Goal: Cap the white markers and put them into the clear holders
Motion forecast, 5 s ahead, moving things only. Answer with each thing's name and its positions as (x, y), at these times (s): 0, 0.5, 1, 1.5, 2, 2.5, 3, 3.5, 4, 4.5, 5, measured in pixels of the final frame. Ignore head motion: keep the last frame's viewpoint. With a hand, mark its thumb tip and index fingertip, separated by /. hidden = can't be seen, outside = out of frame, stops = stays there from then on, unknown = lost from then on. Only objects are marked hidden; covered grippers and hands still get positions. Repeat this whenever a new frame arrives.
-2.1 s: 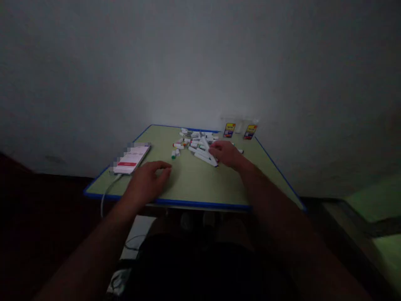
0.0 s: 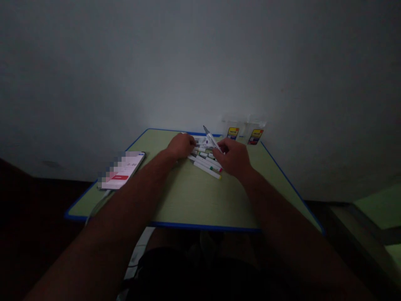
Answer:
white marker with purple end: (214, 141) (213, 143) (216, 141) (213, 140) (215, 149) (216, 149) (216, 150) (215, 150) (220, 148) (217, 149) (216, 149)
marker cap with blue end: hidden hidden hidden (188, 149) (187, 143) (193, 146) (187, 146) (185, 147) (178, 141) (180, 147) (185, 164)
left hand: (192, 147)/(195, 146) (197, 150)/(194, 149) (198, 145)/(196, 146) (193, 151)/(191, 150) (194, 148)/(188, 144) (197, 149)/(195, 148) (189, 144)/(192, 140) (187, 143)/(190, 143) (176, 141)/(176, 137) (180, 145)/(180, 142) (187, 157)/(183, 159)
right hand: (214, 149)/(216, 149) (214, 151)/(215, 151) (217, 149)/(219, 150) (214, 151)/(216, 152) (213, 149)/(210, 148) (215, 146)/(212, 143) (215, 147)/(212, 147) (213, 148)/(211, 148) (220, 146)/(216, 141) (216, 148)/(214, 142) (215, 149)/(210, 143)

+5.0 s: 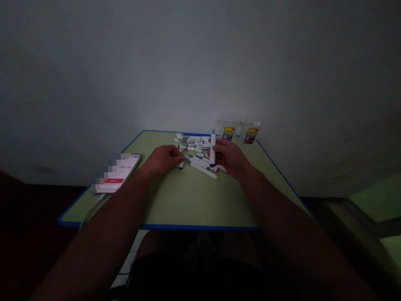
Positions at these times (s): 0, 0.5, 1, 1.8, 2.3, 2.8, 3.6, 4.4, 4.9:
white marker with purple end: (212, 149) (213, 148) (210, 149) (211, 150) (214, 150) (212, 152) (211, 152) (207, 157) (204, 159)
marker cap with purple end: hidden hidden hidden (174, 157) (183, 149) (186, 152) (187, 151) (174, 141) (178, 143)
left hand: (183, 158)/(180, 160) (162, 156)/(163, 158) (175, 159)/(167, 164) (177, 163)/(171, 165) (187, 154)/(183, 153) (190, 159)/(186, 151) (192, 158)/(186, 152) (176, 142)/(171, 137) (180, 144)/(176, 138)
right hand: (211, 149)/(206, 143) (212, 147)/(208, 143) (209, 152)/(205, 145) (210, 150)/(206, 146) (212, 148)/(207, 142) (210, 149)/(206, 144) (209, 149)/(205, 144) (207, 158)/(203, 155) (205, 161)/(202, 159)

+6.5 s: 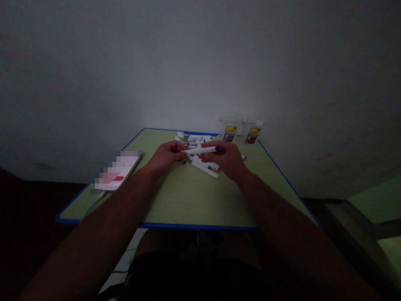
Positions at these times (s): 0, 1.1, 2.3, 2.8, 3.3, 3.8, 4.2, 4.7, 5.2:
white marker with purple end: (206, 150) (203, 154) (198, 146) (199, 150) (197, 146) (196, 147) (197, 143) (213, 146) (204, 144)
marker cap with purple end: (185, 152) (187, 150) (178, 148) (180, 149) (177, 144) (181, 140) (190, 133) (228, 138) (222, 140)
left hand: (190, 156)/(187, 151) (194, 154)/(189, 147) (189, 150)/(185, 146) (189, 152)/(187, 148) (188, 148)/(183, 141) (188, 143)/(183, 141) (193, 146)/(191, 144) (199, 158)/(198, 151) (189, 151)/(189, 146)
right hand: (201, 157)/(201, 147) (208, 159)/(206, 154) (210, 146)/(215, 143) (208, 153)/(212, 149) (210, 150)/(213, 147) (206, 156)/(205, 152) (201, 157)/(203, 152) (204, 149)/(208, 147) (219, 135)/(220, 139)

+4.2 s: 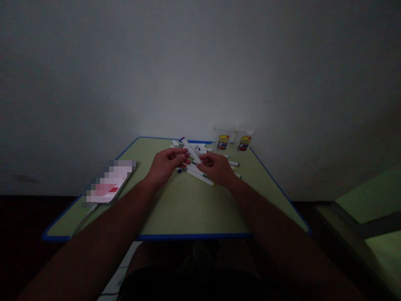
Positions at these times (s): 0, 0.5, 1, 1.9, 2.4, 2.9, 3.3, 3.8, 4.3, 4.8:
white marker with purple end: (192, 152) (208, 155) (200, 153) (204, 146) (252, 117) (262, 118) (244, 132) (238, 136) stops
marker cap with purple end: (185, 142) (222, 147) (216, 149) (222, 143) hidden hidden hidden hidden (241, 126) (241, 126)
left hand: (189, 155)/(187, 153) (195, 167)/(194, 159) (185, 159)/(185, 155) (183, 157)/(182, 153) (183, 161)/(185, 157) stops
right hand: (197, 166)/(198, 160) (199, 158)/(203, 156) (213, 144)/(214, 148) (222, 139)/(226, 140) (269, 116)/(274, 116) (269, 111)/(269, 109) (251, 119)/(251, 118) (243, 123)/(247, 122) (245, 125)/(245, 123) (248, 119)/(245, 120)

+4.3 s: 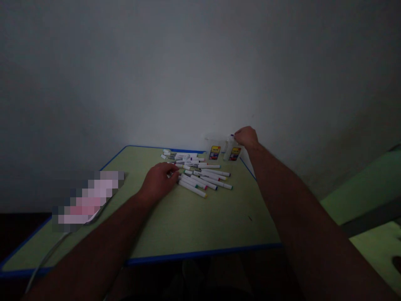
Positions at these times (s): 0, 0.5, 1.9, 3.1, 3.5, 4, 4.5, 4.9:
white marker with yellow end: (192, 188) (192, 188) (192, 188) (193, 177) (194, 174) (196, 173) (200, 169) (200, 170)
marker cap with yellow end: hidden hidden hidden (160, 171) (162, 174) (163, 172) (168, 166) (170, 167)
left hand: (177, 172)/(178, 170) (176, 173)/(178, 170) (150, 168)/(152, 165) (156, 172)/(157, 169) (158, 178)/(161, 173) (161, 175)/(161, 175) (168, 169)/(167, 165) (171, 170)/(169, 166)
right hand: (235, 136)/(235, 135) (238, 131)/(235, 132) (199, 184)/(199, 185) (198, 186)/(195, 181) (200, 183)/(198, 181) (199, 181)/(200, 180) (200, 171)/(196, 164) (200, 172)/(195, 165)

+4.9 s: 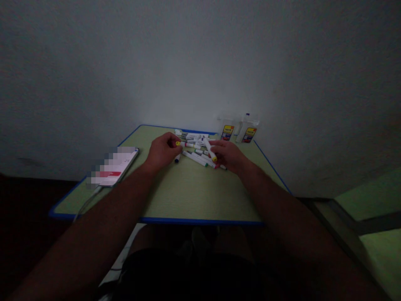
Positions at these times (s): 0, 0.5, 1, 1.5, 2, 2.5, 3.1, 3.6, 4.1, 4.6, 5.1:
white marker with yellow end: (210, 149) (209, 150) (209, 150) (209, 150) (209, 151) (208, 152) (207, 155) (209, 155) (206, 156) (204, 157) (203, 154)
left hand: (181, 148)/(179, 144) (181, 146)/(178, 144) (182, 147)/(179, 145) (182, 148)/(180, 145) (182, 147)/(180, 144) (181, 145)/(179, 141) (175, 140)/(176, 138) (174, 141)/(175, 137) (179, 144)/(179, 140) (184, 148)/(185, 144) (187, 150)/(186, 145)
right hand: (209, 150)/(205, 144) (209, 151)/(204, 144) (209, 152)/(204, 143) (209, 152)/(204, 143) (209, 154)/(202, 146) (209, 156)/(202, 148) (211, 158)/(204, 154) (213, 157)/(205, 154) (210, 160)/(202, 155) (208, 161)/(201, 156) (206, 156)/(204, 152)

